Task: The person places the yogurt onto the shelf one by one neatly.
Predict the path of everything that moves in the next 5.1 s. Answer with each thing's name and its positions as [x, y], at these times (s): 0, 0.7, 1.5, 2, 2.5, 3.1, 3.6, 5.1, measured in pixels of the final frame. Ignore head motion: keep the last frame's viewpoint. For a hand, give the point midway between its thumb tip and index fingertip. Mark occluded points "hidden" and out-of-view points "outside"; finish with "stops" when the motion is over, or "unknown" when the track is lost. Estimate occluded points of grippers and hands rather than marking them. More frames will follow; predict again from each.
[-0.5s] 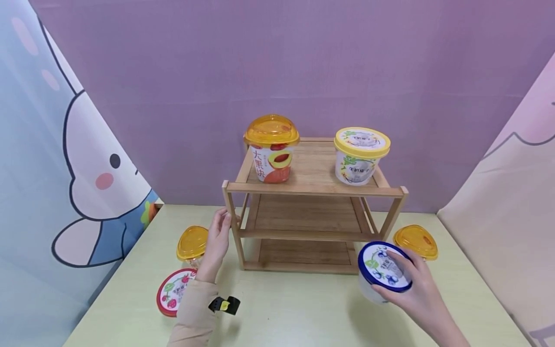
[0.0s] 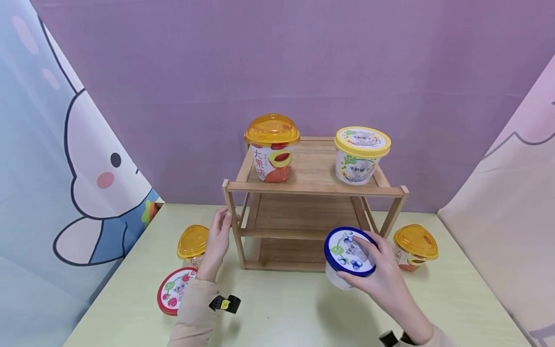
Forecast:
blue-lidded yogurt cup: [349, 257] [304, 232] [282, 218] [280, 215] [279, 215] [276, 214] [275, 212] [273, 210]
right hand: [345, 257] [298, 229] [275, 207] [272, 198] [279, 203] [278, 203] [275, 200] [284, 217]

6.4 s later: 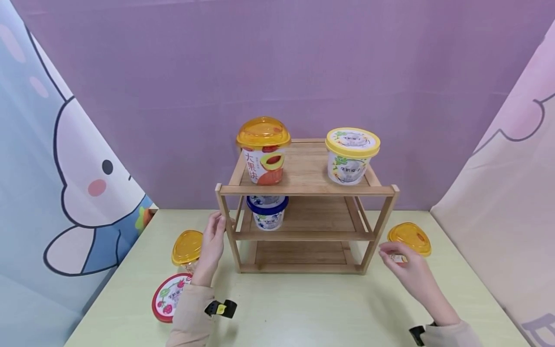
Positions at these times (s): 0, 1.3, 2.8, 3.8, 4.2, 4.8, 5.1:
right hand: [380, 253] [405, 240] [404, 241] [408, 242] [414, 242] [415, 247] [400, 248]

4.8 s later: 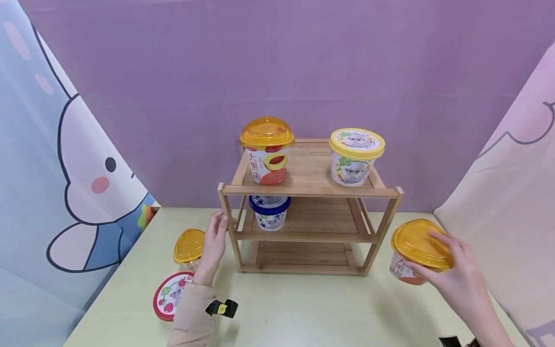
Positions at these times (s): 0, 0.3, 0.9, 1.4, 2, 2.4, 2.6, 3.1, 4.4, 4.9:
orange-lidded peach yogurt cup: [418, 252] [407, 251] [364, 239] [353, 227] [347, 222] [346, 220] [345, 218] stops
right hand: [419, 250] [404, 251] [363, 237] [352, 222] [346, 212] [347, 204] [347, 201] [341, 197] [348, 199] [358, 211]

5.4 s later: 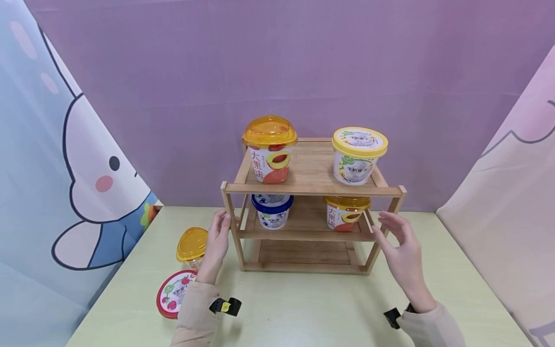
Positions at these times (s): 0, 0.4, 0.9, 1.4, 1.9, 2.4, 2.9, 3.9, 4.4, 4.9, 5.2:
left hand: [227, 212] [228, 213] [228, 212] [227, 212] [226, 213] [207, 225] [196, 249] [184, 285] [183, 289] [188, 289] [190, 288]
right hand: [378, 221] [397, 223] [399, 218] [391, 215] stops

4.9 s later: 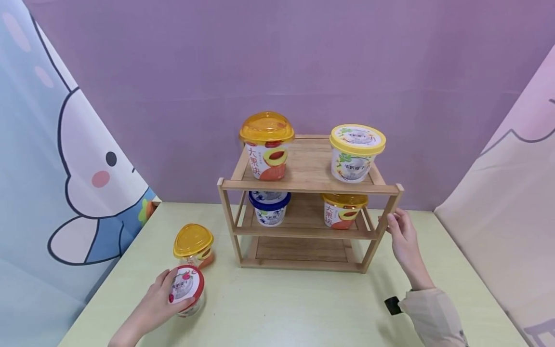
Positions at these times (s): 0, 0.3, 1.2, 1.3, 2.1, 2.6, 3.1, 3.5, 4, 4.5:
red-lidded strawberry yogurt cup: [185, 291] [186, 290] [186, 289] [186, 289] [198, 288] [228, 278] [260, 272] [284, 269] [305, 264] [319, 261]
left hand: [184, 286] [186, 285] [188, 285] [188, 285] [202, 282] [231, 278] [263, 274] [287, 271] [309, 265] [323, 261]

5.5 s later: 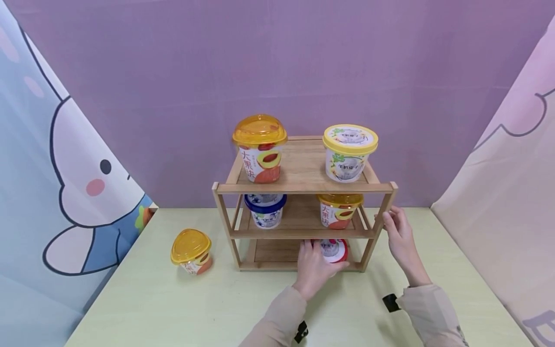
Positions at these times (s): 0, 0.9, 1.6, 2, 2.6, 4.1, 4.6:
left hand: [332, 249] [338, 240] [338, 235] [336, 234] [332, 233] [282, 260] [244, 257]

